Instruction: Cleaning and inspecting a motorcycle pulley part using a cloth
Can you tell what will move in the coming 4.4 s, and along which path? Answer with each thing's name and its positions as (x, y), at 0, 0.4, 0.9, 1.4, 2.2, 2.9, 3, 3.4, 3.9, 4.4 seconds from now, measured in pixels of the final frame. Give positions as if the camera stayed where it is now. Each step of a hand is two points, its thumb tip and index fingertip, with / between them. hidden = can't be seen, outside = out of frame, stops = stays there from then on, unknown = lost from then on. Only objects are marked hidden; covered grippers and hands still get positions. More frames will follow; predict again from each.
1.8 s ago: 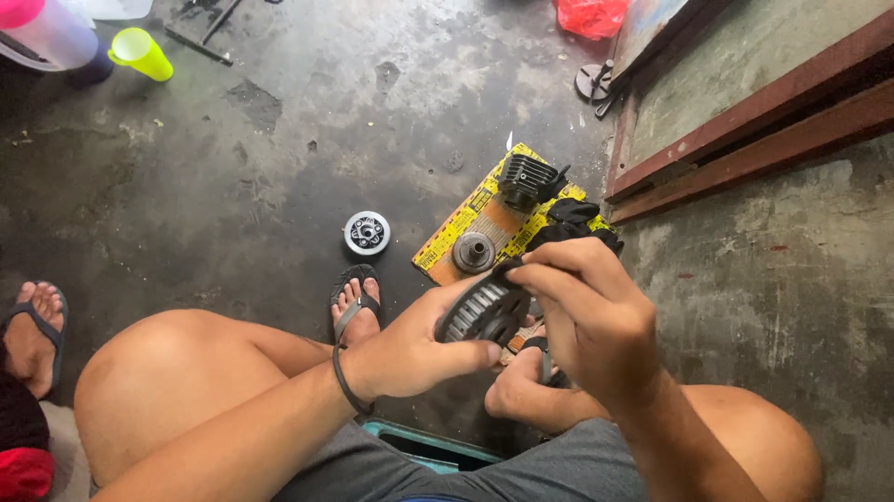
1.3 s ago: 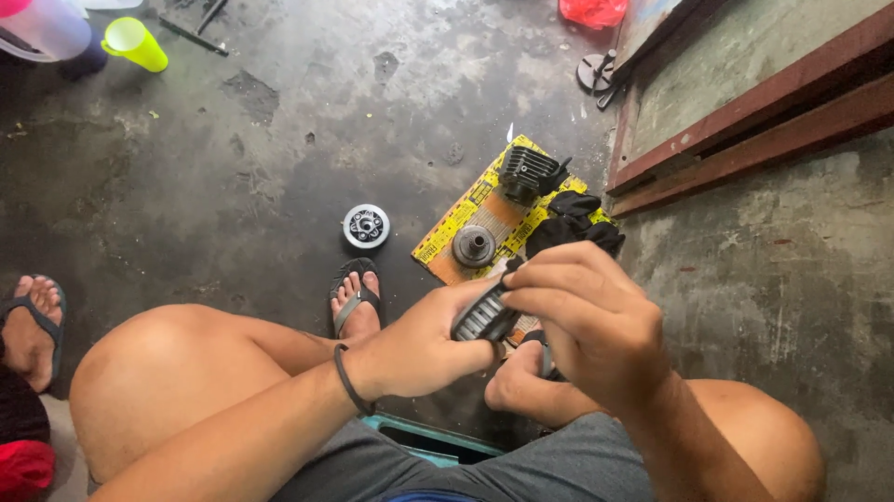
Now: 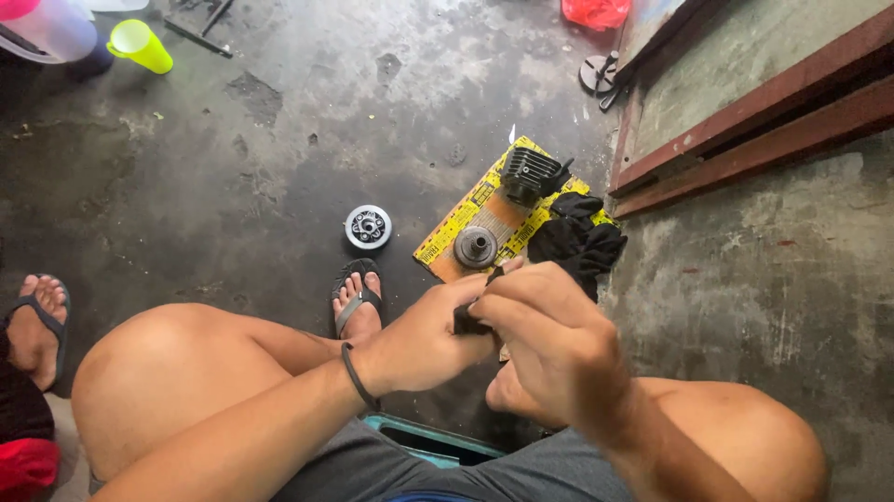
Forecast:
dark gray toothed pulley with holes: (485, 307) (477, 311) (476, 309) (472, 307) (477, 298) (477, 299) (474, 301) (478, 305) (477, 293) (468, 281)
small black cloth: (469, 317) (477, 295) (472, 304) (469, 324) (466, 325) (514, 258) (500, 268) (508, 262) (515, 248) (522, 243)
left hand: (486, 342)/(515, 315) (482, 340)/(522, 287) (484, 336)/(520, 278) (471, 343)/(515, 249) (471, 343)/(513, 244) (483, 335)/(513, 249) (479, 338)/(513, 247) (481, 342)/(516, 258) (487, 336)/(516, 244) (468, 313)/(497, 231)
right hand: (494, 349)/(476, 311) (488, 361)/(486, 287) (489, 319)/(481, 300) (484, 345)/(493, 299) (460, 349)/(472, 317) (533, 279)/(531, 257) (516, 291)/(516, 275) (522, 282)/(518, 271) (531, 268)/(529, 255) (535, 260)/(530, 246)

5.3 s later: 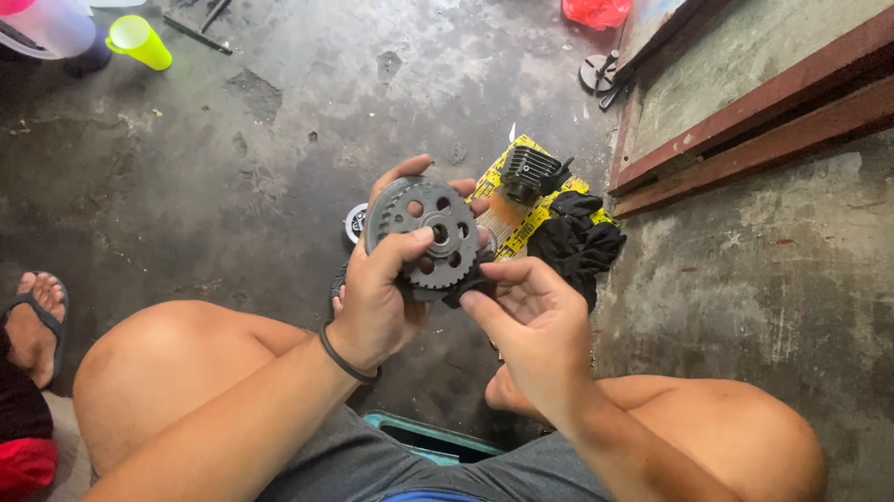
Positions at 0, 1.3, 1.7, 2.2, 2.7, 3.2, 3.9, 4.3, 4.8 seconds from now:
dark gray toothed pulley with holes: (425, 237) (455, 271) (479, 298) (477, 283) (493, 297) (472, 298) (426, 240) (423, 245) (481, 234)
small black cloth: (472, 283) (447, 300) (490, 299) (502, 311) (524, 255) (496, 291) (469, 302) (464, 309) (552, 281)
left hand: (425, 245)/(425, 158) (419, 230)/(475, 230) (459, 256)/(506, 245) (506, 360)/(492, 227) (497, 343)/(507, 229) (473, 337)/(490, 223) (448, 287)/(432, 160) (376, 218)/(415, 177) (469, 254)/(458, 191)
right hand: (474, 309)/(485, 278) (448, 317)/(448, 299) (494, 291)/(494, 276) (507, 334)/(491, 285) (528, 270)/(528, 243) (498, 310)/(494, 288) (474, 307)/(478, 285) (458, 322)/(464, 297) (524, 288)/(537, 256)

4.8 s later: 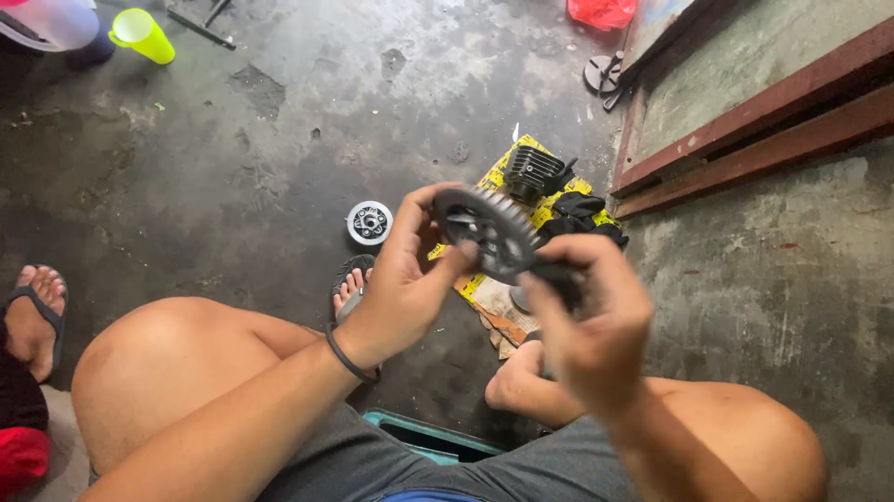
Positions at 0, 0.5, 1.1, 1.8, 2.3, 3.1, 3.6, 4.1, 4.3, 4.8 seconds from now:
dark gray toothed pulley with holes: (486, 233) (518, 262) (502, 278) (478, 291) (478, 319) (475, 276) (467, 275) (469, 246) (470, 264) (461, 245)
small black cloth: (557, 280) (607, 247) (573, 256) (530, 258) (493, 256) (521, 256) (511, 251) (519, 247) (526, 251) (511, 263)
left hand: (475, 253)/(464, 189) (463, 255)/(495, 223) (439, 235)/(513, 221) (441, 238)/(508, 231) (483, 273)/(501, 228) (433, 223)/(498, 235) (444, 235)/(475, 264) (443, 222)/(478, 238) (454, 225)/(482, 254) (428, 205)/(465, 227)
right hand: (529, 287)/(543, 255) (584, 250)/(583, 240) (559, 257)/(561, 257) (526, 270)/(533, 249) (499, 305)/(500, 292) (515, 256)/(518, 242) (512, 259)/(519, 245) (515, 259)/(526, 249) (521, 263)/(531, 247) (503, 273)/(509, 266)

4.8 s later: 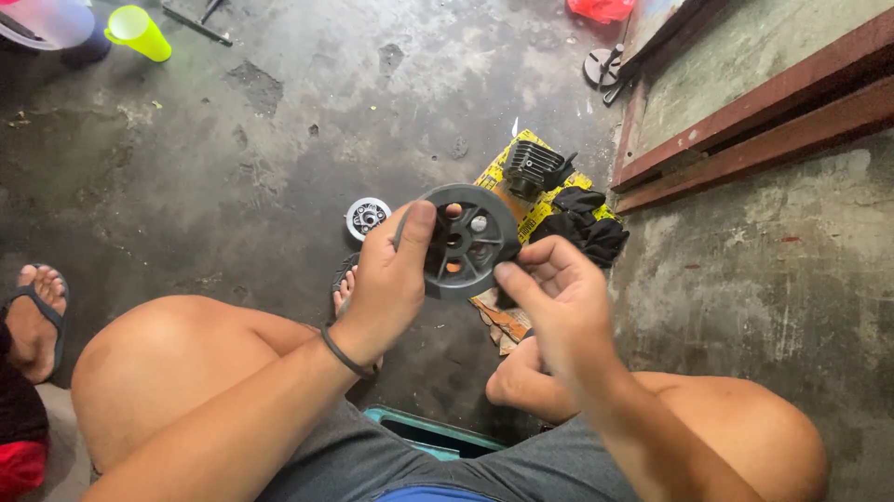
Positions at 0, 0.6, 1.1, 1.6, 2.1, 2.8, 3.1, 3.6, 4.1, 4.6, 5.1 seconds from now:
dark gray toothed pulley with holes: (458, 241) (460, 250) (491, 228) (509, 218) (495, 266) (422, 218) (459, 260) (472, 274) (453, 273) (464, 300) (475, 307)
small black cloth: (508, 259) (514, 248) (562, 229) (575, 218) (556, 237) (540, 280) (461, 335) (546, 267) (427, 360) (458, 347) (512, 301)
left hand: (424, 201)/(462, 224) (423, 204)/(459, 230) (439, 207)/(471, 224) (474, 256)/(485, 205) (480, 266)/(495, 215) (389, 173)/(430, 179) (437, 211)/(472, 227) (449, 230)/(484, 245) (436, 225)/(472, 262) (419, 221)/(531, 253) (455, 250)/(531, 232)
right hand: (500, 269)/(507, 263) (506, 265)/(515, 254) (551, 248)/(562, 237) (561, 227)/(562, 208) (537, 242)/(541, 237) (522, 294)/(531, 260) (476, 355)/(477, 343) (557, 277)/(574, 267) (443, 374)/(434, 361) (472, 344)/(469, 337) (516, 278)/(523, 264)

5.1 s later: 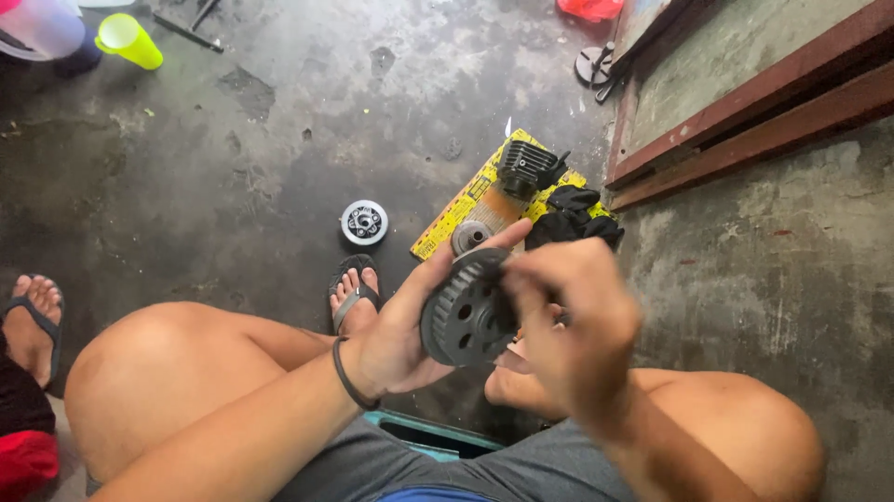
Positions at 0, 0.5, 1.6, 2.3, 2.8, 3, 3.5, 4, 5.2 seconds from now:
dark gray toothed pulley with holes: (471, 307) (473, 304) (451, 266) (443, 271) (507, 247) (502, 253) (496, 238) (525, 246) (532, 260)
small black cloth: (507, 300) hidden (494, 278) (467, 336) (575, 259) (565, 274) (558, 242) (559, 227) (558, 265)
left hand: (448, 250)/(526, 229) (455, 241)/(531, 234) (411, 207)/(489, 187) (399, 216)/(469, 200) (468, 251)/(486, 222) (469, 251)/(487, 235) (464, 249)/(478, 216) (461, 276)/(462, 222) (398, 242)/(392, 211)
right hand: (511, 276)/(517, 262) (484, 327)/(469, 302) (478, 302)/(491, 236) (443, 330)/(463, 252) (558, 233)/(555, 188) (542, 236)/(537, 188) (533, 263)/(527, 238) (553, 239)/(550, 227) (552, 262)/(549, 267)

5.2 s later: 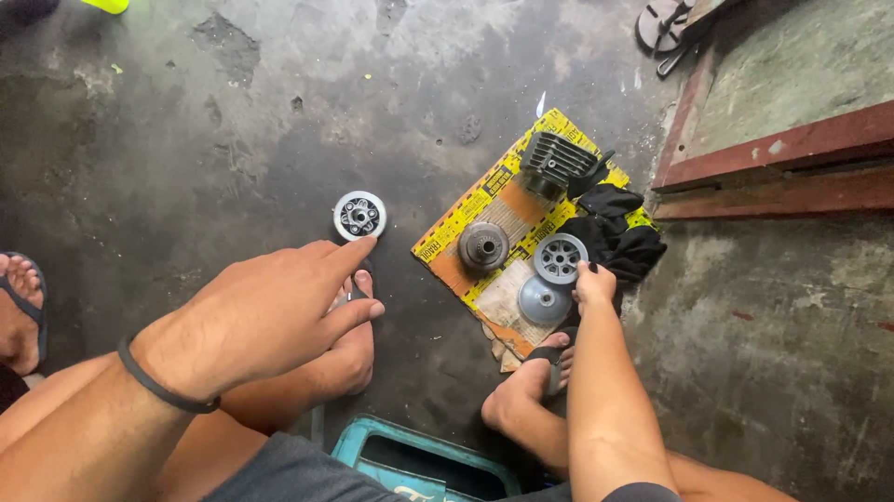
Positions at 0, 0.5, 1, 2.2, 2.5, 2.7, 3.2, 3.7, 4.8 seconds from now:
dark gray toothed pulley with holes: (560, 258) (563, 256) (565, 257) (566, 253) (566, 253) (566, 253) (566, 253) (562, 246) (587, 237)
small black cloth: (591, 268) (610, 272) (587, 277) hidden hidden hidden hidden hidden hidden
smooth silver pulley disc: (545, 300) (545, 300) (545, 300) (537, 301) (582, 286) (604, 285) (599, 285) (604, 290) (604, 290)
left hand: (365, 311)/(364, 257) (360, 317)/(352, 270) (358, 320)/(353, 266) (377, 314)/(365, 258) (362, 308)/(356, 248) (376, 357)/(381, 306) (379, 345)/(369, 308) (387, 344)/(374, 307) (373, 338)/(354, 285)
right hand: (583, 263)/(579, 267) (605, 266)/(602, 269) (575, 272)/(591, 279) (513, 309)/(561, 302) (550, 282)/(610, 290) (571, 281)/(626, 292) (568, 272)/(607, 258) (530, 263)/(588, 246) (549, 236)/(591, 224)

